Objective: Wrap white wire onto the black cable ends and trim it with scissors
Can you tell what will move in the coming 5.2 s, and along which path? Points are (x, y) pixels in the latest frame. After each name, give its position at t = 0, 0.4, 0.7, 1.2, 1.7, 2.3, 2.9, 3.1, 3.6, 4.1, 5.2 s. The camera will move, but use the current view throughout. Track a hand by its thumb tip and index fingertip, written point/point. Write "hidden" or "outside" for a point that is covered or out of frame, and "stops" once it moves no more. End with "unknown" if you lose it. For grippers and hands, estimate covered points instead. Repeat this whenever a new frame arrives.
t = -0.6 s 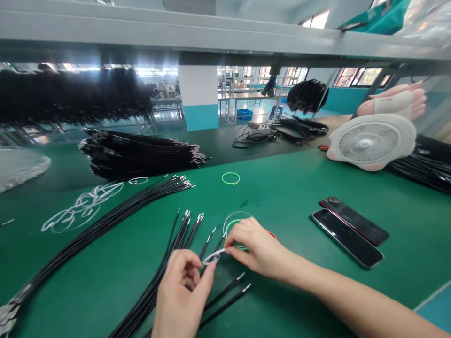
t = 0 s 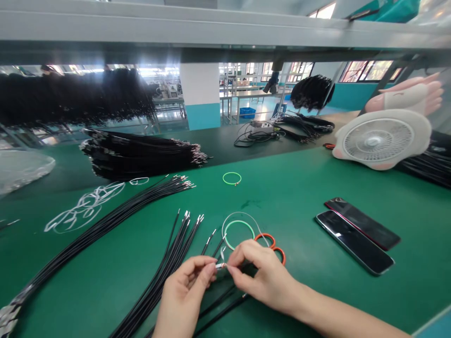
white wire strip: (221, 264) (221, 261) (220, 264) (220, 262) (220, 263) (225, 259) (236, 262) (249, 251) (230, 255) (241, 252) (236, 263)
black cable: (218, 249) (218, 249) (218, 249) (218, 249) (218, 249) (218, 249) (219, 261) (218, 258) (221, 259) (224, 258) (227, 260)
left hand: (214, 263)/(215, 260) (210, 264)/(215, 256) (211, 268)/(216, 255) (210, 263)/(213, 251) (215, 264)/(219, 250) (220, 268)/(220, 259) (216, 267)/(221, 259) (214, 262)/(214, 253) (216, 265)/(218, 266) (222, 262)/(220, 257) (221, 269)/(226, 258)
right hand: (230, 265)/(234, 273) (223, 265)/(219, 269) (222, 269)/(228, 270) (223, 262)/(220, 262) (222, 263)/(227, 268) (225, 260)/(232, 264) (223, 262)/(221, 261) (229, 246)/(231, 253) (223, 259)/(226, 267) (234, 239)/(234, 247) (228, 253)/(235, 265)

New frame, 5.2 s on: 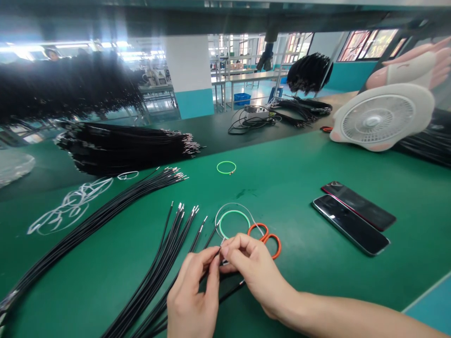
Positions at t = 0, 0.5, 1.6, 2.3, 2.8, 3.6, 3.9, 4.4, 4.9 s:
white wire strip: (225, 260) (224, 261) (220, 258) (216, 250) (217, 248) (214, 253) (213, 253) (214, 254) (219, 267)
black cable: (218, 255) (218, 254) (216, 254) (211, 248) (212, 248) (209, 248) (209, 247) (209, 249) (212, 256)
left hand: (215, 261)/(220, 250) (217, 261)/(220, 249) (217, 252)/(217, 243) (215, 248)/(210, 241) (212, 248)/(209, 248) (209, 246)/(212, 255) (212, 247)/(213, 256) (212, 247)/(214, 263) (212, 254)/(215, 279)
right hand: (220, 246)/(228, 257) (222, 248)/(228, 256) (218, 249)/(224, 256) (216, 248)/(217, 255) (219, 244)/(214, 254) (217, 251)/(222, 263) (216, 251)/(219, 262) (217, 251)/(222, 263) (215, 251)/(215, 260)

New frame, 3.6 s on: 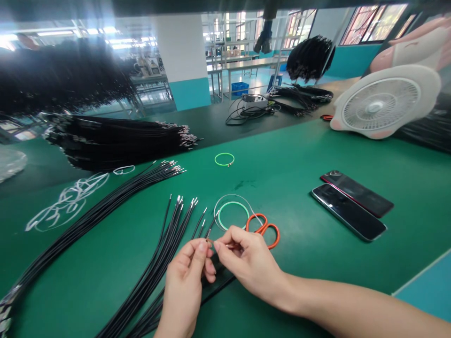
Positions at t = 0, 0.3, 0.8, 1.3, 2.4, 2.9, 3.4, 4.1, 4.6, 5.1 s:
white wire strip: (212, 244) (212, 245) (212, 245) (218, 257) (215, 255) (213, 249) (241, 230) (205, 223) stops
black cable: (207, 239) (208, 239) (207, 240) (211, 247) (233, 266) stops
left hand: (208, 238)/(211, 246) (210, 238)/(212, 247) (210, 238)/(213, 254) (211, 245)/(214, 269) (222, 277)/(235, 272) (220, 277)/(234, 270) (220, 274)/(231, 270) (220, 274)/(232, 267) (221, 272)/(233, 266) (216, 275)/(232, 267)
right hand: (216, 242)/(220, 254) (215, 242)/(218, 252) (216, 243)/(221, 253) (214, 243)/(214, 251) (224, 254)/(236, 259) (226, 233)/(234, 247) (250, 194)/(226, 244) (240, 206)/(234, 189) (229, 257)/(240, 260) (227, 259)/(236, 260)

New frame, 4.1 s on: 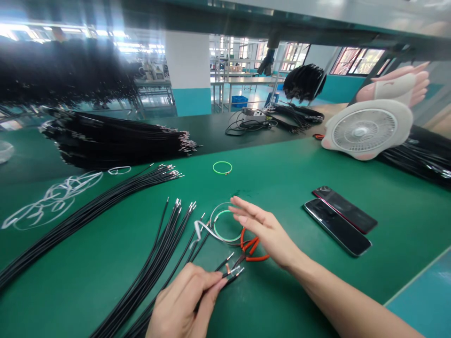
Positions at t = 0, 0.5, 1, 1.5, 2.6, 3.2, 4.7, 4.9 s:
left hand: (213, 284)/(227, 277) (215, 283)/(228, 276) (210, 285)/(227, 278) (211, 284)/(224, 275) (220, 286)/(226, 291) (218, 285)/(227, 282) (218, 268)/(210, 302) (221, 274)/(222, 293)
right hand: (238, 215)/(233, 198) (225, 266)/(235, 271) (224, 268)/(232, 270) (224, 267)/(234, 271) (225, 271)/(235, 277) (231, 259)/(227, 272) (224, 276)/(229, 285) (241, 252)/(235, 271)

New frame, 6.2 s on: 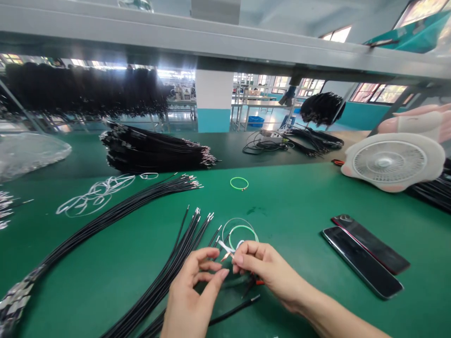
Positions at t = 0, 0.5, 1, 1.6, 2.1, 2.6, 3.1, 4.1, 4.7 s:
white wire strip: (227, 248) (228, 258) (238, 305) (246, 276) (253, 281) (261, 276) (253, 278) (257, 273) (244, 258)
black cable: (214, 248) (214, 248) (219, 252) (219, 250) (231, 252) (229, 249) (233, 256) (233, 257) (230, 258)
left hand: (221, 265)/(215, 250) (216, 272)/(227, 257) (214, 271)/(223, 255) (217, 257)/(216, 255) (232, 259)/(237, 256) (232, 252)/(228, 244) (234, 264)/(236, 250) (235, 262)/(237, 248) (232, 262)/(222, 248)
right hand: (234, 252)/(239, 266) (232, 268)/(223, 245) (227, 266)/(230, 281) (241, 242)/(235, 251) (242, 247)/(242, 264) (254, 242)/(248, 254) (247, 248)/(246, 262) (248, 249)/(247, 266) (245, 262)/(237, 267)

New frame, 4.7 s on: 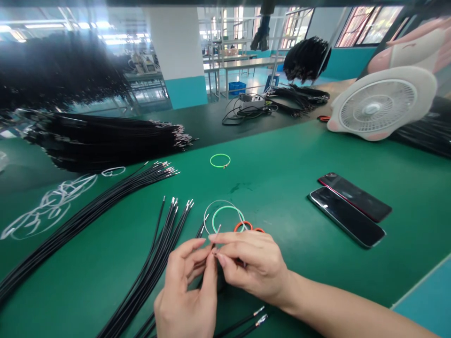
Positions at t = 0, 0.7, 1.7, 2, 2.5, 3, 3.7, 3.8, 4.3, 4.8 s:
white wire strip: (217, 254) (233, 271) (233, 272) (232, 270) (223, 268) (220, 273) (224, 281) (223, 281) (227, 284) (229, 288)
left hand: (211, 254)/(199, 241) (217, 258)/(216, 244) (219, 258)/(223, 239) (217, 254)/(218, 239) (213, 238)/(210, 236) (213, 243)/(209, 236) (215, 243)/(210, 237) (215, 243)/(208, 235) (216, 249)/(208, 237) (216, 250)/(209, 242)
right hand: (223, 253)/(214, 262) (226, 237)/(224, 250) (226, 238)/(227, 252) (225, 237)/(223, 251) (218, 242)/(213, 252) (218, 240)/(217, 251) (219, 241)/(225, 258) (219, 241)/(224, 258) (223, 243)/(228, 260) (224, 246)/(231, 263)

